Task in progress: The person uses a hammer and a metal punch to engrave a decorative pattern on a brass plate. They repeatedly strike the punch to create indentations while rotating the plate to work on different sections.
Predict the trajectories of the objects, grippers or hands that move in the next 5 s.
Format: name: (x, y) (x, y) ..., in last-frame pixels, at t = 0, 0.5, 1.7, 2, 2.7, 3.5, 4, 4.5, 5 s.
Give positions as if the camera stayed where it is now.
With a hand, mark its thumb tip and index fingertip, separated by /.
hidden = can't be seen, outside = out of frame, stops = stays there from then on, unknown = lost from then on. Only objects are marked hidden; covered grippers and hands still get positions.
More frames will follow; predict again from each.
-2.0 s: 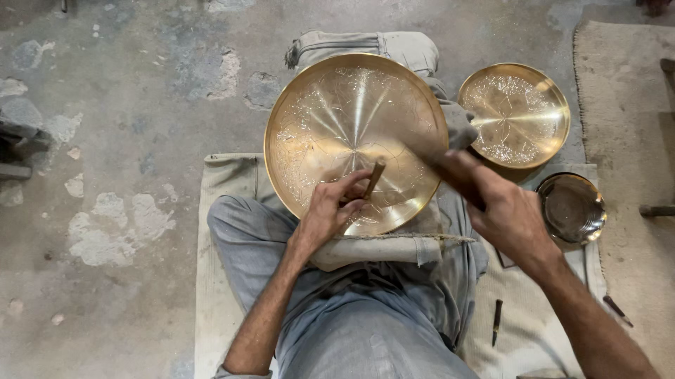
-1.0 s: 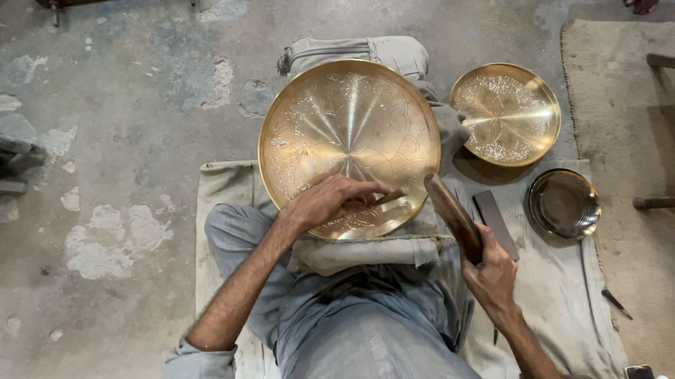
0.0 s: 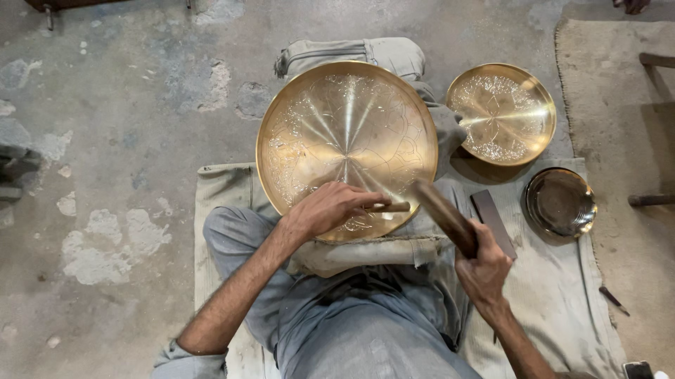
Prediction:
wooden stick hammer: (451, 222) (461, 232) (459, 192) (470, 194) (525, 188) (455, 192) (451, 190) (460, 200) (470, 219)
metal engraving punch: (385, 207) (384, 213) (367, 192) (366, 192) (360, 178) (374, 188) (375, 188) (376, 193) (382, 201)
left hand: (367, 208)/(390, 200) (368, 212)/(385, 204) (360, 211)/(369, 181) (357, 212)/(366, 183) (356, 194)/(361, 163) (359, 202)/(381, 175) (361, 199)/(380, 180) (362, 201)/(381, 186) (360, 202)/(382, 193)
right hand: (462, 241)/(470, 221) (457, 246)/(469, 227) (464, 216)/(469, 191) (453, 224)/(458, 202) (437, 226)/(446, 217) (463, 221)/(473, 182) (467, 213)/(469, 175) (465, 222)/(476, 185) (458, 226)/(480, 199)

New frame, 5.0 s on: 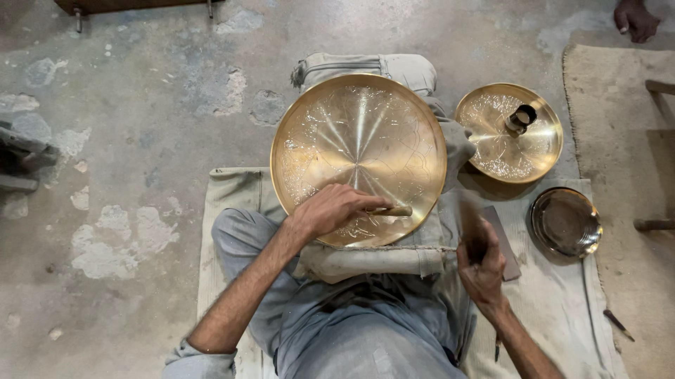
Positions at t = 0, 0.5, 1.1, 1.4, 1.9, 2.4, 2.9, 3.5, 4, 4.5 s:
wooden stick hammer: (474, 235) (473, 196) (454, 190) (450, 187) (459, 170) (454, 171) (450, 170) (448, 162) (464, 218) (455, 217)
metal engraving punch: (387, 212) (370, 198) (359, 191) (357, 185) (357, 186) (362, 185) (359, 188) (367, 192) (381, 199) (372, 202)
left hand: (366, 212)/(388, 203) (360, 212)/(372, 184) (360, 205)/(363, 177) (361, 201)/(357, 171) (359, 200)/(356, 172) (361, 204)/(359, 173) (360, 206)/(355, 172) (363, 207)/(367, 181) (368, 214)/(385, 190) (361, 213)/(379, 191)
right hand: (462, 241)/(485, 214) (460, 221)/(484, 183) (474, 210)/(457, 172) (463, 211)/(458, 173) (469, 180)/(443, 153) (464, 179)/(437, 153) (461, 180)/(435, 149) (456, 194)/(457, 146) (465, 239)/(466, 193) (463, 249)/(466, 206)

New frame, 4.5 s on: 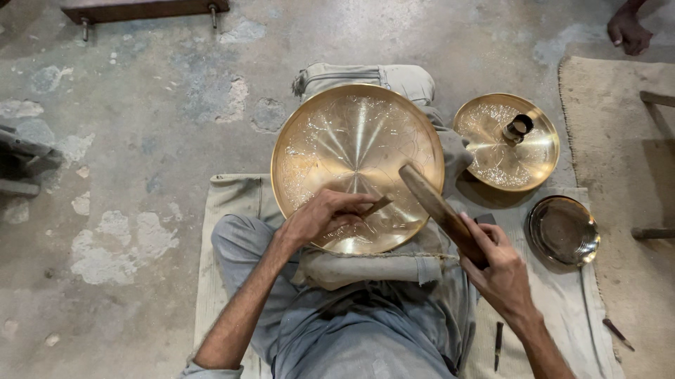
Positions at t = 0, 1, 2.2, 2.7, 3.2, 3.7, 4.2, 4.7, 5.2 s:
wooden stick hammer: (454, 224) (457, 216) (443, 166) (461, 207) (463, 220) (460, 220) (441, 175) (426, 161) (445, 175)
metal engraving punch: (371, 210) (377, 204) (358, 197) (367, 199) (372, 213) (371, 210) (351, 198) (339, 200) (345, 202)
left hand: (361, 220)/(379, 198) (363, 219)/(380, 193) (359, 214)/(360, 183) (359, 218)/(370, 190) (356, 223)/(379, 200) (357, 222)/(375, 200) (352, 216)/(349, 186) (345, 212)/(336, 188) (354, 218)/(341, 186)
right hand: (462, 256)/(465, 213) (469, 239)/(469, 197) (451, 195)/(449, 151) (471, 236)/(473, 194) (465, 247)/(474, 206) (464, 247)/(472, 205) (447, 202)/(449, 161) (440, 184)/(421, 141) (455, 190)/(427, 160)

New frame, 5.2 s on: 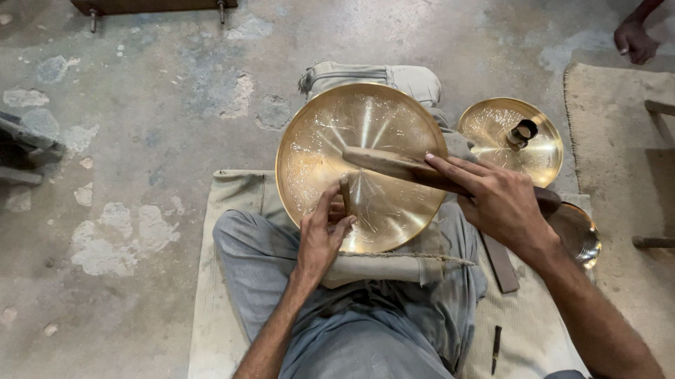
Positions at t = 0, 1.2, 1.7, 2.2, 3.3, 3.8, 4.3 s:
wooden stick hammer: (448, 177) (454, 206) (461, 241) (458, 248) (460, 176) (456, 171) (465, 174)
metal engraving punch: (347, 201) (367, 205) (376, 218) (374, 201) (367, 201) (371, 199) (377, 201)
left hand: (356, 217)/(344, 185) (360, 225)/(368, 194) (356, 224)/(383, 205) (360, 217)/(378, 199) (370, 216)/(367, 189) (373, 220)/(369, 188) (375, 221)/(378, 191)
right hand: (457, 192)/(431, 161) (460, 227)/(454, 196) (467, 267)/(476, 231) (465, 267)/(463, 232) (469, 206)/(469, 158) (471, 200)/(459, 154) (472, 207)/(476, 163)

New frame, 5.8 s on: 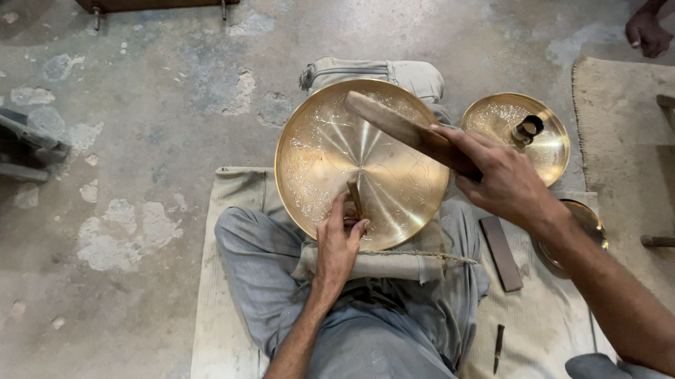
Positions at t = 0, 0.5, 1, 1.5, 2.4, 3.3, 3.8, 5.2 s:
wooden stick hammer: (441, 149) (436, 148) (471, 177) (462, 185) (475, 242) (474, 193) (470, 187) (456, 167)
metal engraving punch: (356, 203) (360, 203) (367, 204) (374, 205) (396, 226) (375, 200) (382, 202) (359, 202)
left hand: (367, 219)/(354, 189) (371, 220)/(356, 189) (376, 223)/(362, 192) (376, 225)/(372, 196) (380, 239)/(402, 216) (375, 220)/(374, 189) (376, 222)/(382, 191) (370, 218)/(355, 187)
right hand: (456, 175)/(438, 130) (453, 170)/(431, 128) (465, 195)/(452, 162) (479, 200)/(456, 166) (477, 258)/(491, 227) (481, 224)/(485, 178) (477, 220)/(480, 172) (462, 181)/(434, 147)

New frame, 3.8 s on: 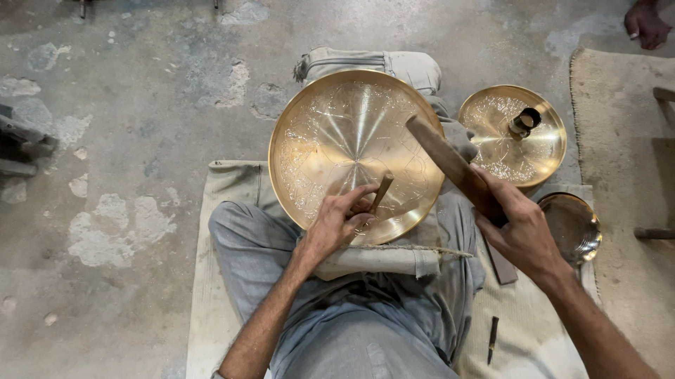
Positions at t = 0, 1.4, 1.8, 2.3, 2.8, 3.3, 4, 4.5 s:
wooden stick hammer: (467, 180) (453, 160) (460, 165) (453, 184) (469, 184) (449, 162) (461, 174) (433, 162)
metal engraving punch: (379, 196) (356, 196) (361, 193) (375, 199) (342, 187) (310, 168) (342, 190) (347, 190)
left hand: (373, 216)/(378, 185) (366, 211)/(351, 181) (369, 213)/(357, 181) (374, 219)/(377, 190) (353, 206)/(337, 177) (324, 168)/(305, 150) (353, 208)/(338, 175) (356, 206)/(343, 172)
right hand: (474, 213)/(477, 166) (459, 175)/(431, 140) (452, 180)/(430, 157) (479, 199)/(450, 172) (477, 212)/(475, 168) (426, 184)/(444, 164) (409, 225)/(415, 210) (446, 185)/(431, 142)

